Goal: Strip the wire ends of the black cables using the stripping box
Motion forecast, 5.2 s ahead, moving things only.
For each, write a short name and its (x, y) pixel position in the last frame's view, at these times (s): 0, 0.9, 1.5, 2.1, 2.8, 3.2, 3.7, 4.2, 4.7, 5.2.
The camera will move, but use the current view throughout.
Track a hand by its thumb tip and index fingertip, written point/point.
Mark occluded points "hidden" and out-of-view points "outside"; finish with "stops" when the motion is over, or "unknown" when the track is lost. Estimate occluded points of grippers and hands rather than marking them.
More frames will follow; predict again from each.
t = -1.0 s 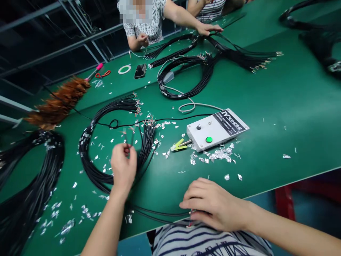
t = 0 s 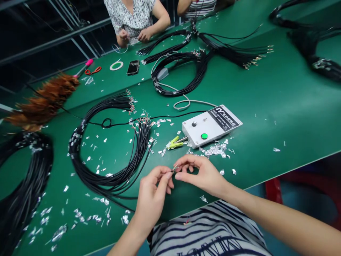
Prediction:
single black cable: (133, 198) (134, 197) (133, 199) (131, 189) (134, 186) (135, 183) (148, 156) (146, 168) stops
single black cable: (128, 208) (128, 208) (128, 208) (128, 208) (128, 208) (128, 208) (128, 208) (153, 227) (134, 196) (133, 196)
left hand: (170, 172)/(173, 178) (172, 167)/(170, 167) (170, 169)/(172, 175) (165, 147)/(163, 150) (166, 145)/(165, 148) (166, 145)/(164, 148) (147, 147)/(144, 144) (128, 139)/(127, 136) (178, 193)/(177, 184) (171, 172)/(173, 178)
right hand: (174, 175)/(173, 169) (170, 171)/(175, 174) (172, 169)/(179, 174) (178, 139)/(180, 144) (178, 141)/(177, 140) (215, 143)/(209, 148) (192, 189)/(190, 185) (181, 246)/(185, 224) (181, 180)/(179, 184) (178, 171)/(175, 168)

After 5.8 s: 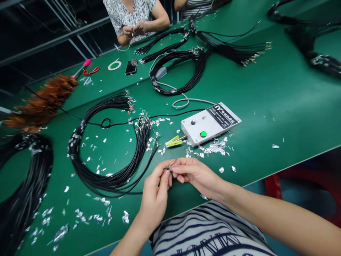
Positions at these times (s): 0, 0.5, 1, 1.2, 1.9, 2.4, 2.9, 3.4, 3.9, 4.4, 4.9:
single black cable: (135, 193) (134, 192) (134, 190) (134, 189) (133, 190) (134, 191) (136, 194) (137, 191) (131, 189) (131, 188) (134, 185)
left hand: (169, 169)/(174, 164) (179, 171)/(179, 168) (179, 171)/(180, 169) (180, 175)/(184, 168) (176, 170)/(180, 172) (177, 164)/(173, 168) (171, 169)/(173, 173) (171, 164)/(171, 172) (169, 155)/(165, 160) (163, 147)/(161, 151) (165, 145)/(164, 149)
right hand: (171, 169)/(174, 173) (173, 171)/(174, 173) (174, 173)/(176, 175) (176, 173)/(176, 174) (174, 173)/(175, 175) (173, 169)/(175, 174) (177, 167)/(177, 173) (174, 167)/(175, 165) (175, 148)/(177, 148) (178, 136)/(181, 144) (178, 138)/(179, 142)

